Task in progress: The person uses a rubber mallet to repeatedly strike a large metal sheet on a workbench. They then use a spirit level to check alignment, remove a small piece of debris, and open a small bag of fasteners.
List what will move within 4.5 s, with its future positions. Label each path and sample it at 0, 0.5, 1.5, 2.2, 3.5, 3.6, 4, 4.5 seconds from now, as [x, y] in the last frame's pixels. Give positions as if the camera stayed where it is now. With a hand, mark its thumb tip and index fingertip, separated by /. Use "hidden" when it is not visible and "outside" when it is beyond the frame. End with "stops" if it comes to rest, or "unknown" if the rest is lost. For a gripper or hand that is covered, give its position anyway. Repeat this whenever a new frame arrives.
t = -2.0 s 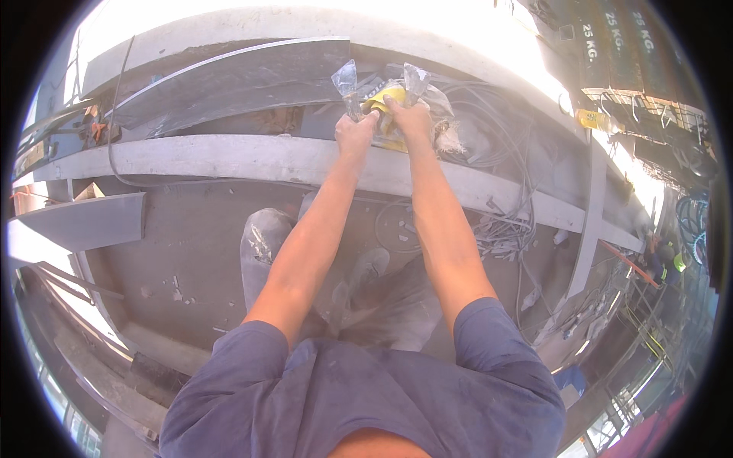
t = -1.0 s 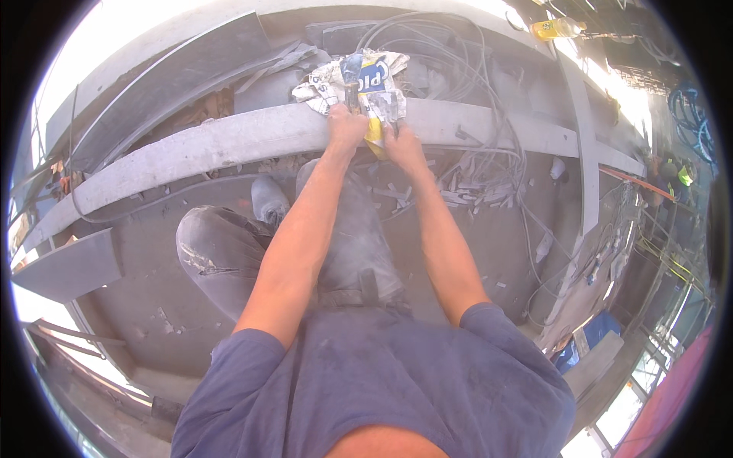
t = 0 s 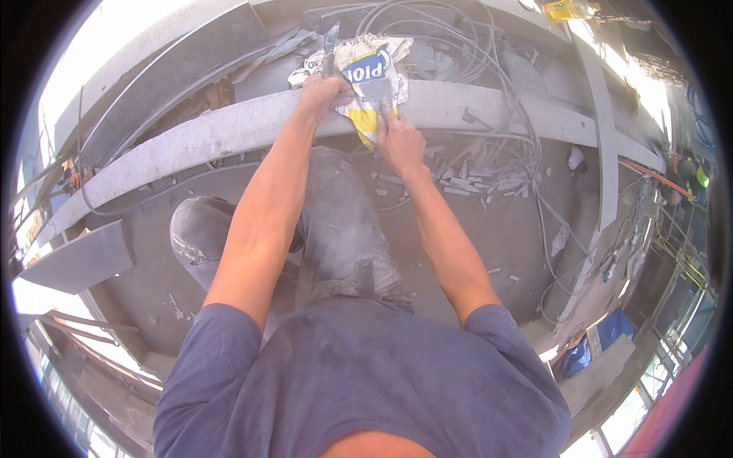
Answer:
crumpled white and yellow bag: [364, 82] [367, 85] [365, 84] [338, 71] [369, 66] [371, 69] [371, 86] [375, 85]
putty knife with dark handle: [330, 54] [343, 55] [343, 61] [358, 82] [357, 76] [357, 80] [370, 136] [409, 122]
putty knife with wooden handle: [381, 101] [404, 145] [428, 127] [386, 99] [309, 80] [305, 72] [314, 65] [340, 71]
left hand: [346, 85]/[348, 83] [353, 83]/[353, 83] [352, 81]/[346, 77] [375, 101]/[377, 112] [337, 86]/[333, 80] [338, 89]/[335, 82] [338, 90]/[335, 80] [354, 105]/[344, 92]
right hand: [379, 122]/[385, 100] [409, 166]/[410, 142] [438, 135]/[411, 140] [363, 113]/[364, 102] [356, 95]/[361, 80] [358, 102]/[362, 85] [374, 165]/[380, 139] [417, 134]/[404, 141]

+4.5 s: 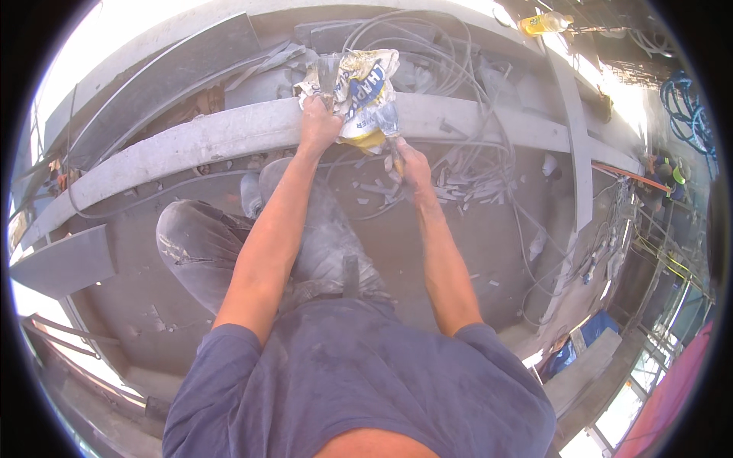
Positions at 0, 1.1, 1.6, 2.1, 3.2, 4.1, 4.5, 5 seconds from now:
crumpled white and yellow bag: [360, 96] [359, 102] [361, 98] [357, 100] [362, 102] [361, 102] [352, 94] [334, 105]
putty knife with dark handle: [391, 131] [413, 49] [424, 40] [402, 108] [397, 96] [385, 107] [419, 134] [365, 81]
putty knife with wooden handle: [328, 82] [322, 90] [317, 80] [348, 75] [352, 74] [351, 83] [283, 83] [296, 66]
left hand: [339, 115]/[330, 103] [337, 114]/[329, 104] [335, 101]/[327, 97] [363, 108]/[338, 100] [360, 110]/[339, 100] [358, 113]/[339, 103] [299, 97]/[308, 100] [292, 96]/[284, 87]
right hand: [398, 141]/[385, 148] [401, 60]/[411, 70] [400, 70]/[402, 67] [389, 119]/[390, 123] [391, 112]/[398, 94] [385, 129]/[391, 111] [416, 147]/[420, 136] [360, 93]/[365, 73]

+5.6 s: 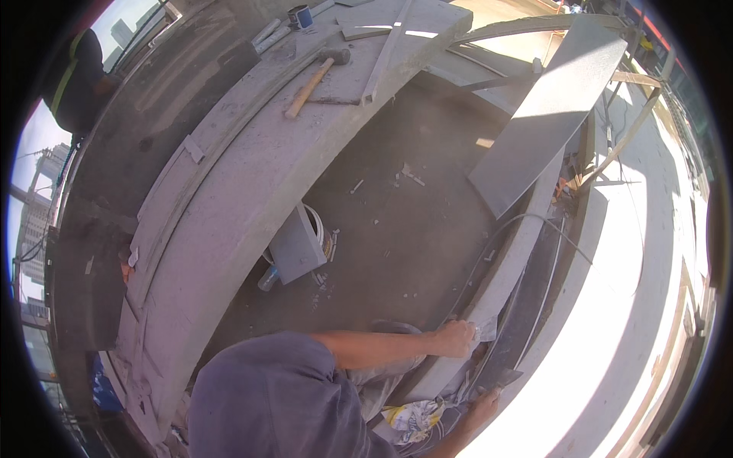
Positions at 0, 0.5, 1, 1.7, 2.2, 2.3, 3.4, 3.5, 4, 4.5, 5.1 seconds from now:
putty knife with dark handle: [504, 382] [457, 328] [384, 119] outside [315, 1] [310, 7] outside outside [371, 14] [370, 14] outside
putty knife with wooden handle: [482, 331] [345, 291] [279, 203] [276, 66] [276, 21] [274, 25] [349, 27] [346, 31] [347, 22] [347, 21] [331, 22]
left hand: [461, 345]/[464, 337] [337, 314]/[336, 298] [282, 215]/[284, 219] [289, 65]/[285, 73] [290, 19]/[284, 24] [289, 22]/[284, 26] [364, 23]/[356, 29] [362, 26]/[356, 32] [361, 19]/[354, 25] [362, 17]/[355, 23] [336, 21]/[336, 26]
right hand: [495, 387]/[493, 386] [452, 346]/[451, 340] [396, 121]/[395, 137] outside outside/[317, 9] [314, 4]/[314, 14] outside outside [372, 12]/[376, 11] [370, 10]/[375, 12] outside

